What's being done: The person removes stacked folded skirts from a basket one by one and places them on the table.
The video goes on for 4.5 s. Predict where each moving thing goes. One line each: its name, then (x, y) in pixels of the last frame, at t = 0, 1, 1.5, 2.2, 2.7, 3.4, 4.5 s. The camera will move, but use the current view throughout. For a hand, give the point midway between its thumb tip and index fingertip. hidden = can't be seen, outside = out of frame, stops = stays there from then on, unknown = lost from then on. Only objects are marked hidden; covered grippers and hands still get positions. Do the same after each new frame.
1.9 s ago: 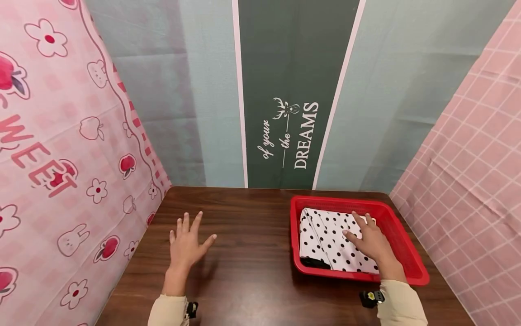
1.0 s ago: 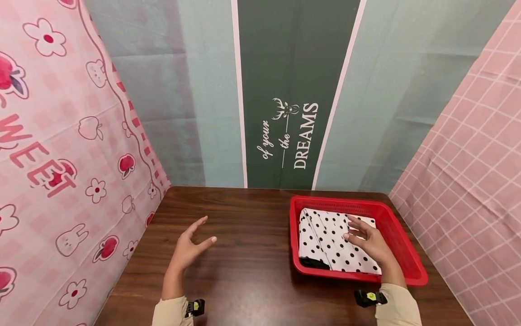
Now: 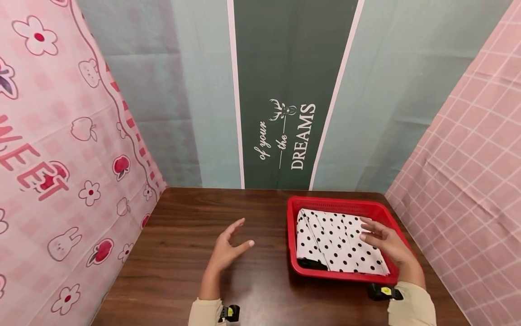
left hand: (252, 233) (298, 235) (313, 230) (328, 238) (329, 244) (330, 245) (324, 243)
right hand: (369, 229) (378, 220) (380, 224) (374, 233) (373, 234) (369, 230) (368, 238)

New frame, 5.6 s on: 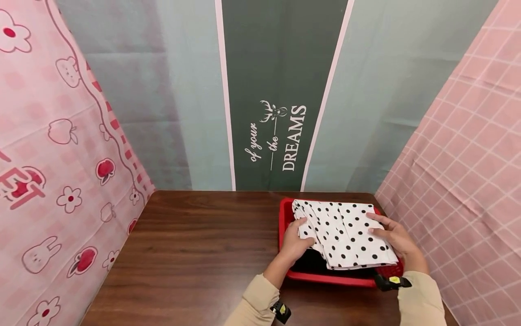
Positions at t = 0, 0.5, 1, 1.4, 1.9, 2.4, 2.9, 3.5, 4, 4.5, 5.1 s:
white polka-dot skirt: (342, 234) (342, 235) (339, 236) (323, 236) (303, 233) (286, 224) (275, 219) (257, 212) (249, 209) (242, 211) (235, 209)
left hand: (317, 231) (314, 233) (309, 232) (292, 233) (273, 230) (257, 222) (248, 217) (228, 209) (221, 206) (215, 206) (211, 205)
right hand: (375, 225) (377, 226) (376, 226) (361, 228) (338, 224) (320, 217) (308, 210) (289, 203) (278, 200) (270, 203) (263, 204)

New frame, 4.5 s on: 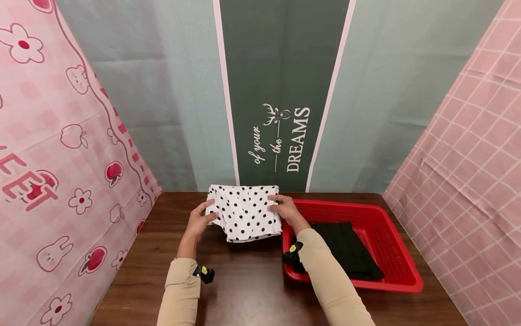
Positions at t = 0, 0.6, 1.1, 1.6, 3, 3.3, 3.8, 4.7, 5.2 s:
white polka-dot skirt: (245, 212) (239, 210) (238, 214) (239, 219) (233, 216) stops
left hand: (219, 208) (215, 206) (216, 208) (215, 214) (205, 218) (202, 218) (200, 220) (221, 224) (242, 227)
right hand: (273, 204) (266, 205) (263, 212) (268, 217) (263, 211) (264, 211) (263, 206) (271, 213) (289, 219)

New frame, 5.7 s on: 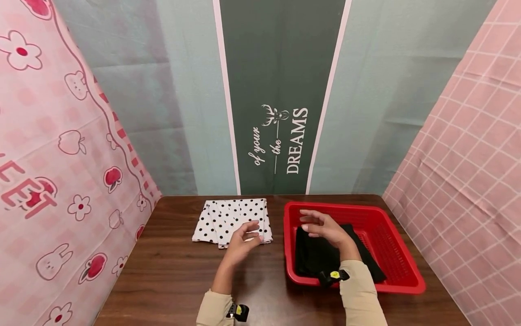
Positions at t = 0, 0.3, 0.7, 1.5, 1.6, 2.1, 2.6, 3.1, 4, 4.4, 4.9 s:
left hand: (265, 233) (278, 233) (289, 233) (315, 243) (315, 243) (325, 247) (327, 244) (325, 251) (326, 247) (330, 249) (332, 246)
right hand: (309, 221) (318, 220) (329, 220) (352, 220) (355, 218) (364, 224) (369, 237) (368, 240) (360, 236) stops

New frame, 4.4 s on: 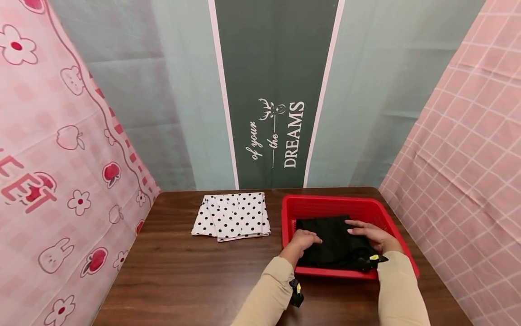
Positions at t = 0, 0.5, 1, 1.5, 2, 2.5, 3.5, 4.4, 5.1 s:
black folded skirt: (332, 243) (334, 241) (339, 233) (339, 228) (337, 229) (326, 228) (294, 232) (265, 243) (245, 254)
left hand: (327, 240) (328, 238) (328, 227) (324, 219) (322, 219) (309, 217) (275, 223) (243, 238) (223, 248)
right hand: (355, 229) (357, 226) (367, 218) (370, 212) (368, 213) (359, 211) (329, 220) (295, 230) (273, 243)

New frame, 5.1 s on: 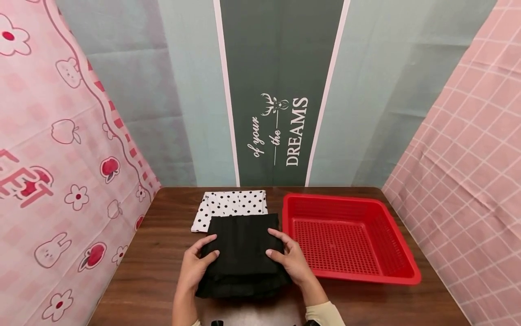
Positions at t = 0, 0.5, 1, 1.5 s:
black folded skirt: (243, 254) (233, 260) (228, 267) (227, 267)
left hand: (221, 247) (210, 250) (206, 256) (205, 261)
right hand: (272, 243) (260, 250) (253, 255) (254, 256)

